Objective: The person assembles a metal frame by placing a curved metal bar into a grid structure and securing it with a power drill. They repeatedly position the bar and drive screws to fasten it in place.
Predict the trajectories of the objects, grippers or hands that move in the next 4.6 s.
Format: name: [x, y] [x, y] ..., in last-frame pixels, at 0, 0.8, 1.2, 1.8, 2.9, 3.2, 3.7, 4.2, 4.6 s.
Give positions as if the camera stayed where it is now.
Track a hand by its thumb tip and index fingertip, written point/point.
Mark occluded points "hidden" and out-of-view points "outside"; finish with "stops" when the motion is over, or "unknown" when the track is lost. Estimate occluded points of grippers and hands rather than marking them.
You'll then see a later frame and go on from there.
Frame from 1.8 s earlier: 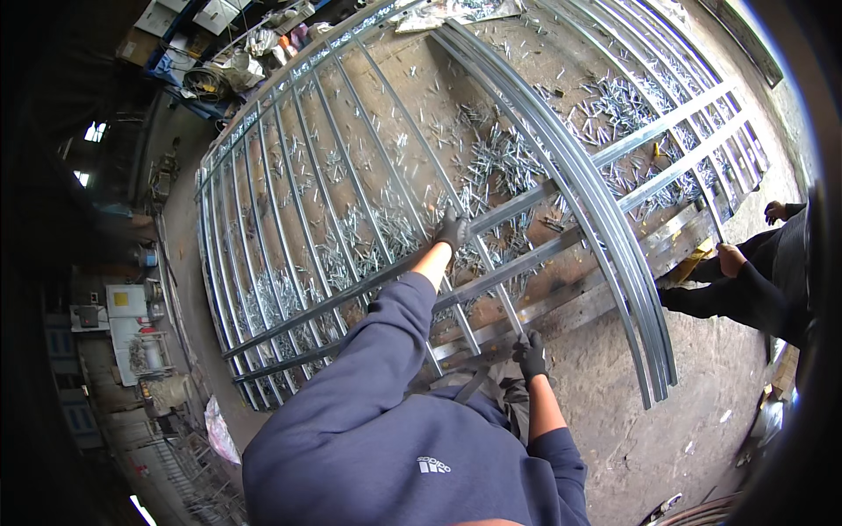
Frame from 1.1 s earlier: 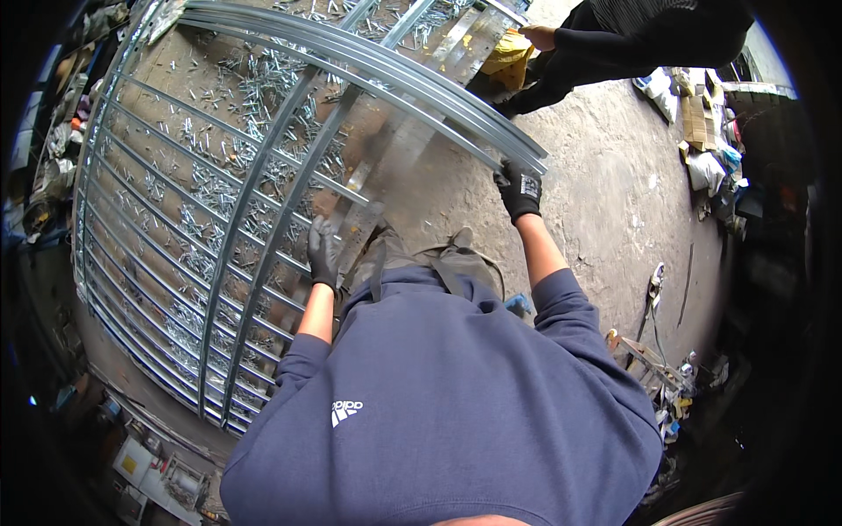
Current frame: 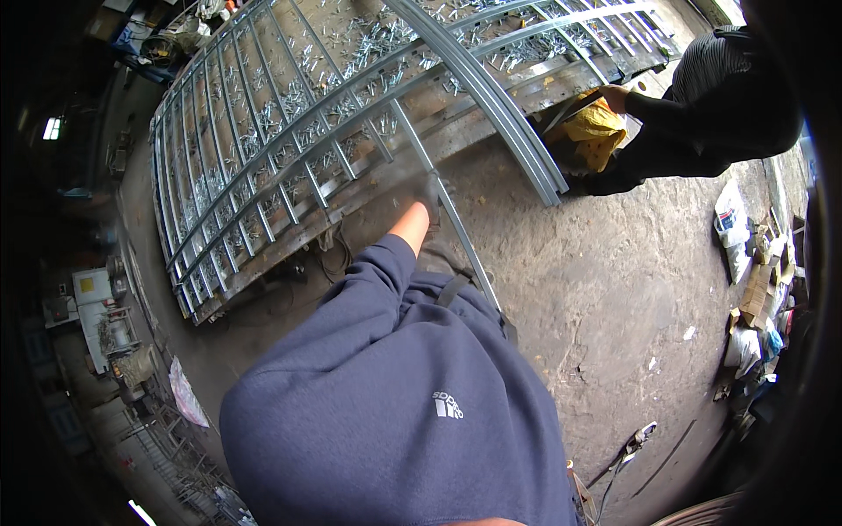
galvanized metal bar: [441, 195] [459, 197] [448, 176] [409, 109] [360, 42] [358, 39] [354, 34] [364, 45] [364, 45]
galvanized metal bar: hidden hidden hidden hidden hidden hidden hidden [451, 67] [473, 70]
left hand: [437, 174]/[442, 178] [441, 162]/[436, 156] [429, 180]/[429, 181] [408, 158]/[409, 154] [384, 80]/[375, 80] [383, 78]/[374, 74] [380, 86]/[373, 81] [369, 141]/[366, 129] [402, 146]/[396, 127]
right hand: [528, 384]/[525, 387] [532, 345]/[527, 354] [524, 316]/[521, 327] [490, 257]/[491, 268] [455, 187]/[455, 195] [457, 187]/[457, 196] [434, 160]/[437, 159] [506, 170]/[521, 143] [550, 181]/[550, 163]

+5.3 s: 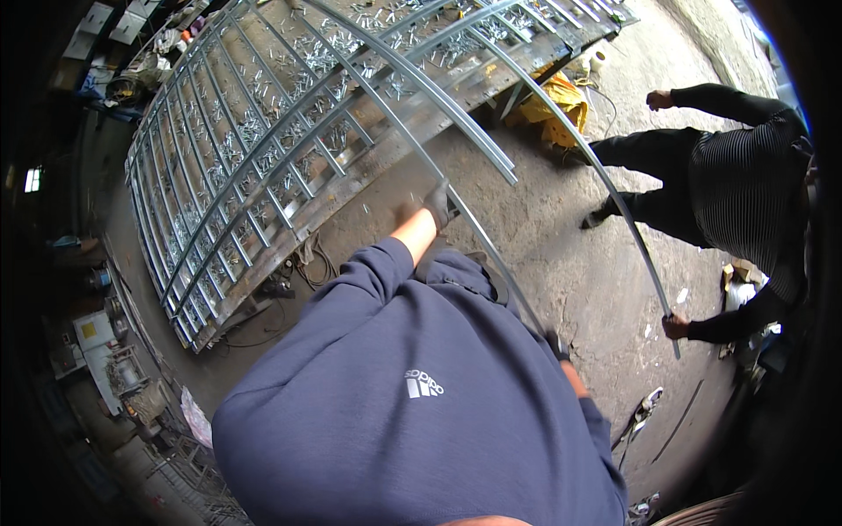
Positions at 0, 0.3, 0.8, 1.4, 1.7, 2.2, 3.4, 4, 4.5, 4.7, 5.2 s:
galvanized metal bar: [424, 155] [457, 214] [457, 203] [479, 209] [478, 213] [471, 200] [469, 198] [405, 117] [359, 72] [346, 60] [328, 42]
left hand: [446, 175]/[455, 186] [430, 168]/[443, 178] [428, 154]/[436, 159] [386, 150]/[394, 151] [383, 164]/[391, 164] [419, 140]/[431, 150] [411, 187]/[403, 171] [372, 105]/[348, 88] [356, 72]/[342, 72] [355, 70]/[343, 72] [351, 66]/[344, 70]
right hand: [537, 336]/[545, 337] [538, 363]/[537, 376] [550, 362]/[549, 377] [556, 321]/[553, 332] [553, 324]/[550, 331] [555, 338]/[551, 350] [542, 306]/[541, 320] [448, 173]/[452, 167] [476, 229]/[482, 239] [435, 172]/[437, 178] [437, 172]/[437, 182]

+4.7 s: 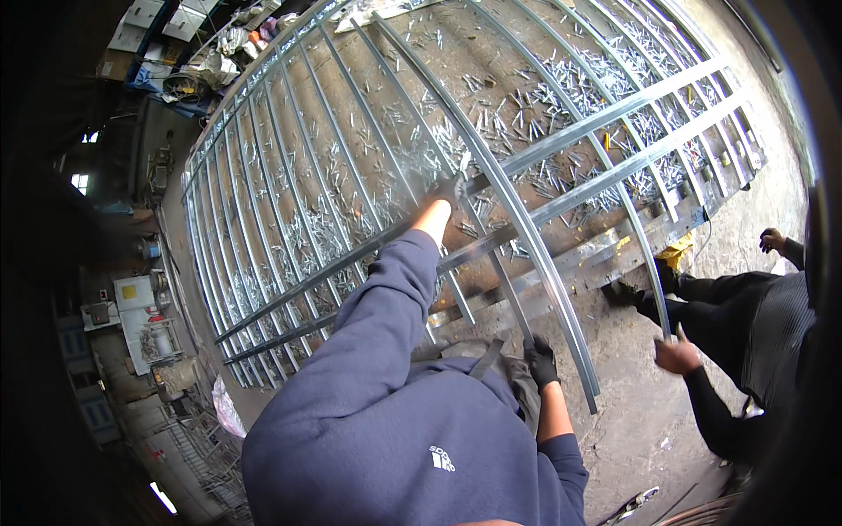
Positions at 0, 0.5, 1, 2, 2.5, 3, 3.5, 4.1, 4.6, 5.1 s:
galvanized metal bar: [454, 178] [432, 142] [426, 132] [426, 143] stops
galvanized metal bar: [480, 160] [480, 160] [480, 160] [492, 169] [520, 172] [546, 246] [557, 309] [578, 348] stops
galvanized metal bar: [489, 158] [489, 158] [489, 158] [501, 169] [533, 176] [610, 302] stops
left hand: [459, 175]/[442, 167] [455, 166]/[444, 162] [452, 170]/[436, 162] [560, 279]/[548, 267] [582, 265]/[580, 256] [570, 273]/[577, 279] [557, 298]/[561, 297] [559, 274]/[567, 279] [555, 267]/[561, 269] [523, 308]/[525, 299]
right hand: [527, 342]/[527, 343] [529, 342]/[525, 347] [528, 339]/[524, 348] [587, 364]/[596, 345] [617, 344]/[621, 322] [600, 399]/[595, 399] [597, 483]/[596, 482] [600, 450]/[596, 452] [602, 457]/[597, 461] [602, 429]/[596, 436]

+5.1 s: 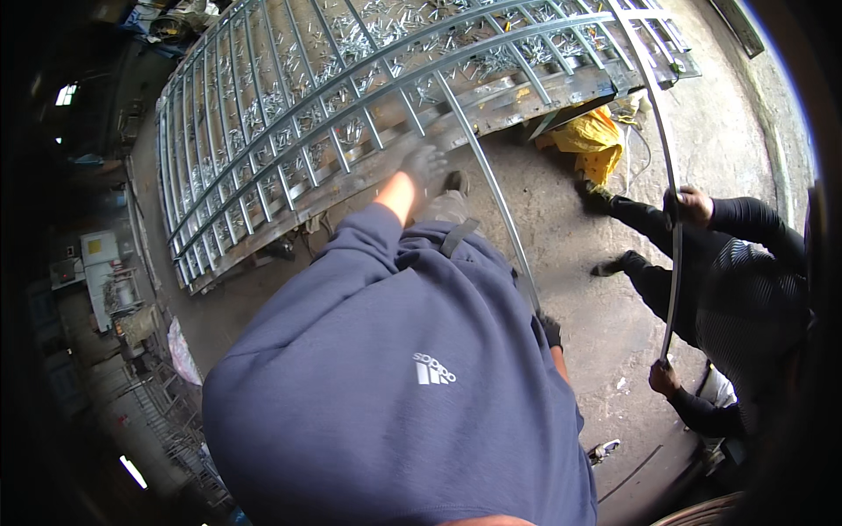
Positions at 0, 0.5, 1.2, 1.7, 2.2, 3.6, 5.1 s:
galvanized metal bar: [500, 204] [482, 157] [419, 44] [390, 3] outside [353, 33] hidden
left hand: [432, 147]/[436, 146] [372, 260]/[369, 259] [365, 141]/[370, 146] [366, 154]/[369, 154] [359, 151]/[364, 154] [418, 212]/[411, 205] [278, 345]/[283, 345]
right hand: [537, 309]/[533, 322] [532, 293]/[529, 303] [497, 188]/[503, 187] [475, 156]/[484, 170] [473, 152]/[481, 172] [382, 214]/[391, 212] [206, 203]/[209, 200]

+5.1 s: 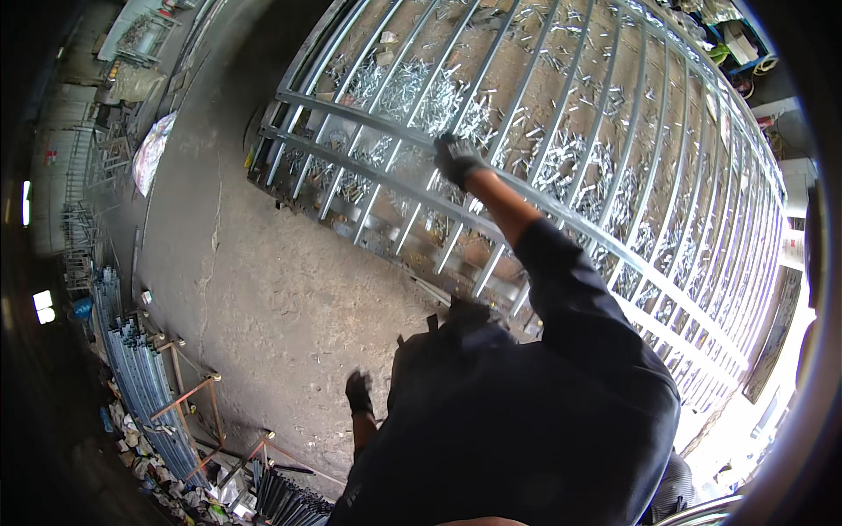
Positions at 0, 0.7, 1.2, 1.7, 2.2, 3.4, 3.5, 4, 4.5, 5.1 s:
handful of silver screws: hidden [433, 109] [440, 100] [455, 93] [467, 107] [644, 356] [649, 366] [674, 384] [699, 377] [705, 366]
left hand: [362, 374]/[361, 369] [374, 394]/[375, 393] [375, 396]/[374, 394] [343, 371]/[341, 368] [417, 173]/[419, 164] [651, 329]/[658, 338] [659, 344]/[665, 352] [682, 367]/[687, 370] [699, 356]/[704, 362] [699, 348]/[709, 343]
right hand: [435, 160]/[437, 154] [432, 126]/[428, 113] [437, 108]/[435, 97] [445, 90]/[453, 101] [466, 121]/[467, 116] [653, 362]/[663, 362] [651, 364]/[666, 363] [683, 386]/[687, 375] [709, 381]/[715, 373] [715, 379]/[722, 374]

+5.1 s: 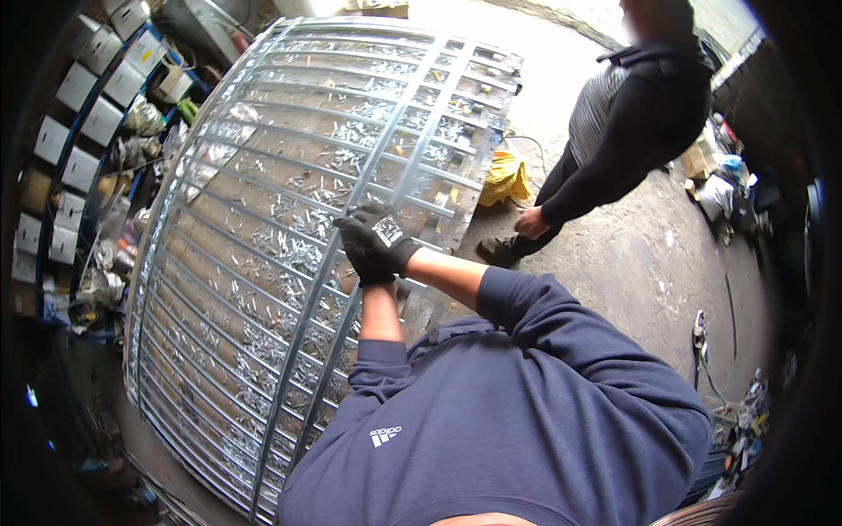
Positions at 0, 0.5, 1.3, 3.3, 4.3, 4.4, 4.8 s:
handful of silver screws: [358, 234] [417, 183] [510, 112] [510, 59] [508, 59] [509, 59] [514, 65]
left hand: [363, 222]/[352, 210] [403, 179]/[408, 167] [506, 100]/[514, 97] [497, 65]/[506, 56] stops
right hand: [351, 232]/[340, 224] [419, 183]/[411, 171] [527, 86]/[523, 86] [504, 61]/[501, 62] [504, 66]/[505, 70] [499, 60]/[500, 63] [469, 45]/[470, 48]

